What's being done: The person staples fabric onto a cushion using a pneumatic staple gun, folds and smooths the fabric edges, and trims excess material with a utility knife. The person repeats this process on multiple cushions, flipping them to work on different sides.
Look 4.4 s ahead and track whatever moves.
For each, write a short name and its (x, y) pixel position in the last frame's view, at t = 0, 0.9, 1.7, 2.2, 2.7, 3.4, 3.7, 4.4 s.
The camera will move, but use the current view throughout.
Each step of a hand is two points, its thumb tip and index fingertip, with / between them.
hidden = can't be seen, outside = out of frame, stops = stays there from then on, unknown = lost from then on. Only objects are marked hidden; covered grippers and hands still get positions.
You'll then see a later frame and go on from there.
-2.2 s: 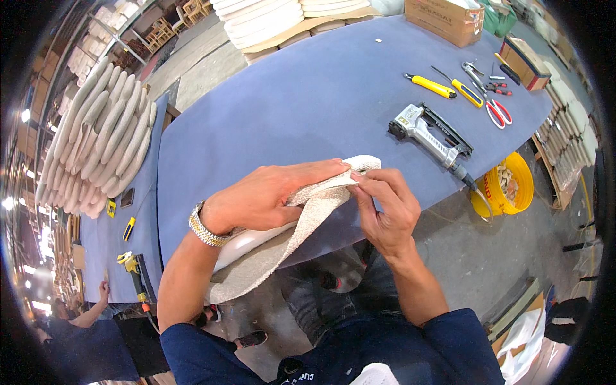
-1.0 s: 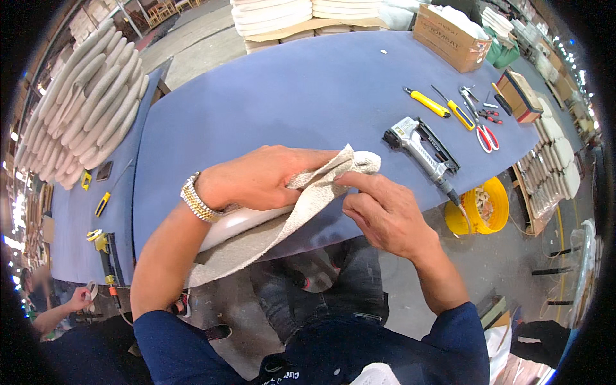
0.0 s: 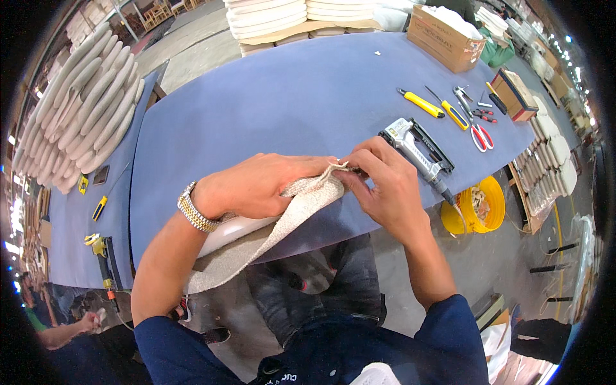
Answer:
cream fabric-covered cushion: (274, 218) (279, 239) (273, 198) (286, 231) (290, 237) (312, 236) (306, 232) (297, 236)
left hand: (305, 201)/(341, 165) (301, 231)/(356, 202) (302, 179)/(321, 142) (342, 216)/(340, 170) (350, 264)/(354, 223) (342, 259)/(348, 215) (341, 259)/(352, 215) (346, 257)/(365, 215)
right hand: (343, 175)/(348, 165) (352, 220)/(355, 233) (330, 165)/(330, 181) (345, 208)/(344, 223) (353, 256)/(348, 264) (352, 264)/(352, 271) (344, 256)/(340, 260) (402, 155)/(406, 136)

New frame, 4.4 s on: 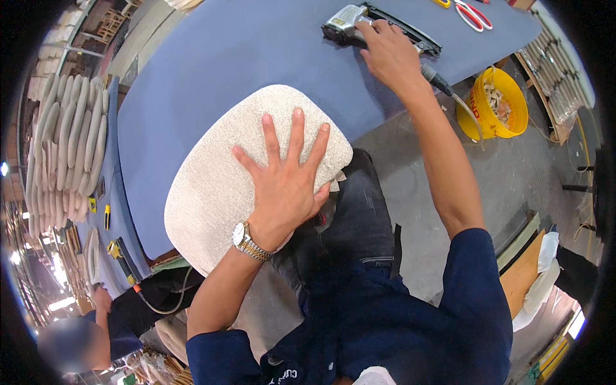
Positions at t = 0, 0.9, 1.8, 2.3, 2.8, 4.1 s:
cream fabric-covered cushion: (252, 175) (252, 173) (265, 172) (262, 173) (237, 182) (216, 148)
silver pneumatic staple gun: (382, 37) (382, 210) (346, 211) (348, 214) (431, 77) (345, 23)
left hand: (324, 184)/(327, 128) (316, 180)/(316, 125) (304, 187)/(310, 127) (299, 192)/(318, 126) (332, 176)/(326, 121) (230, 108)/(255, 113)
right hand: (366, 48)/(362, 23) (358, 217)/(365, 198) (334, 211)/(334, 191) (329, 210)/(333, 195) (394, 99)/(409, 74) (185, 26)/(220, 20)

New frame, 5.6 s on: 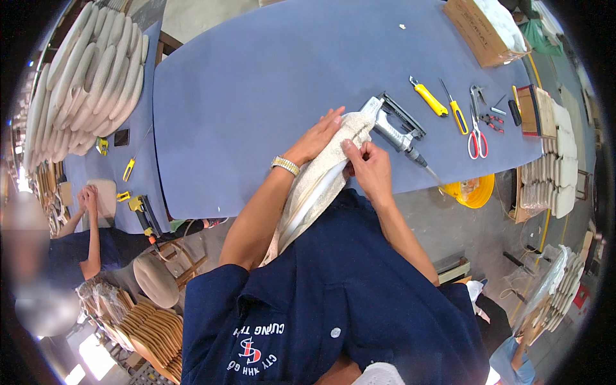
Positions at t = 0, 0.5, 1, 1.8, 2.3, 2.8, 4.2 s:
cream fabric-covered cushion: (313, 185) (306, 176) (318, 168) (315, 172) (320, 172) (321, 172) (321, 179)
silver pneumatic staple gun: (393, 124) (393, 124) (393, 124) (395, 119) (391, 174) (393, 171) (384, 174)
left hand: (339, 119)/(342, 109) (338, 125)/(338, 114) (347, 157)/(334, 123) (358, 156)/(341, 125) (354, 164)/(343, 127) (355, 166)/(346, 128) (352, 174)/(338, 130)
right hand: (346, 143)/(352, 161) (346, 135)/(338, 145) (351, 149)/(350, 163) (393, 135)/(400, 109) (383, 188)/(387, 154) (383, 182)/(383, 150) (374, 182)/(376, 151)

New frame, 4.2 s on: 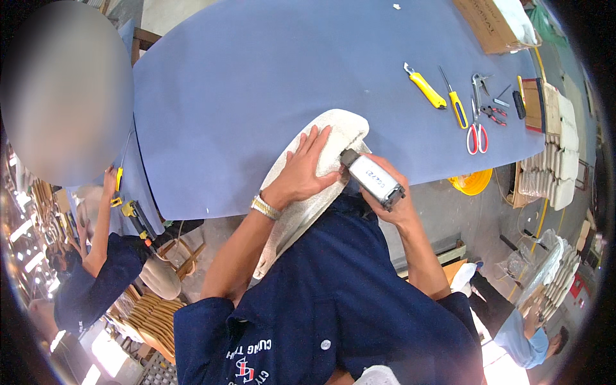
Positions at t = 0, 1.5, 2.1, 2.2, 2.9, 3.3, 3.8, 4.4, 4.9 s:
cream fabric-covered cushion: (306, 183) (303, 179) (302, 177) (301, 177) (311, 179) (319, 177) (315, 172) (314, 169) (314, 166)
silver pneumatic staple gun: (372, 179) (368, 193) (364, 190) (363, 191) (374, 154) (382, 156) (377, 162) (376, 167) (374, 173)
left hand: (339, 177)/(324, 128) (326, 181)/(319, 137) (331, 177)/(319, 132) (329, 176)/(318, 130) (325, 157)/(314, 132) (327, 137)/(325, 117) (335, 167)/(312, 126) (336, 166)/(316, 128) (335, 168)/(317, 126)
right hand: (362, 187)/(364, 154) (356, 203)/(357, 168) (353, 203)/(351, 168) (353, 204)/(351, 168) (360, 167)/(365, 136) (369, 171)/(369, 146) (364, 176)/(365, 146) (365, 181)/(363, 151) (363, 187)/(359, 156)

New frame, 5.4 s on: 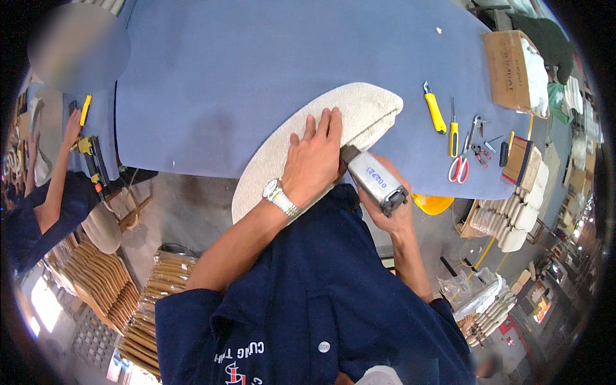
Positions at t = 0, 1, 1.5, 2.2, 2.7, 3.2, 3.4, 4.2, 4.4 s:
cream fabric-covered cushion: (312, 148) (311, 153) (312, 152) (311, 151) (313, 152) (325, 145) (340, 140) (345, 134) (346, 133)
silver pneumatic staple gun: (374, 178) (367, 181) (367, 183) (362, 189) (355, 185) (375, 158) (396, 150) (389, 167) (386, 171)
left hand: (331, 155)/(332, 111) (321, 166)/(313, 118) (319, 167)/(315, 119) (315, 166)/(316, 118) (309, 165)/(314, 118) (331, 142)/(337, 105) (351, 131)/(356, 97) (343, 152)/(334, 104) (342, 153)/(334, 107)
right hand: (360, 188)/(366, 157) (353, 189)/(360, 161) (352, 191)/(357, 162) (347, 199)/(352, 169) (340, 195)/(345, 165) (356, 170)/(367, 138) (375, 161)/(386, 133) (375, 178)/(384, 145) (374, 184)/(380, 149)

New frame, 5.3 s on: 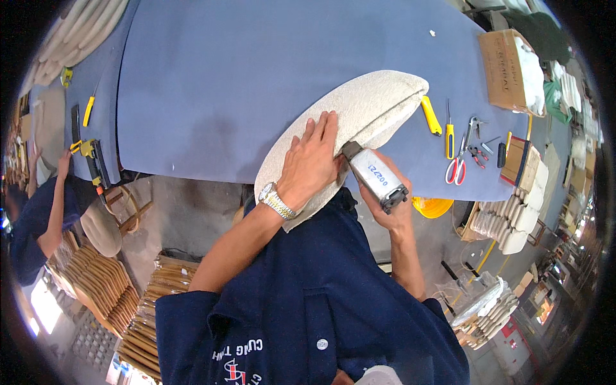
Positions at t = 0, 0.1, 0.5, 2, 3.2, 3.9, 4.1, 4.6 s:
silver pneumatic staple gun: (375, 176) (375, 180) (372, 179) (363, 189) (351, 200) (347, 202) (351, 197) (350, 193)
left hand: (333, 159)/(331, 112) (331, 160)/(330, 112) (329, 163)/(330, 113) (316, 177)/(309, 128) (311, 179)/(309, 131) (307, 175)/(309, 128) (310, 176)/(322, 125) (307, 188)/(297, 138)
right hand: (361, 187)/(367, 154) (360, 191)/(367, 158) (359, 191)/(363, 157) (350, 198)/(355, 166) (341, 209)/(344, 175) (339, 213)/(338, 178) (338, 205)/(340, 175) (336, 203)/(339, 173)

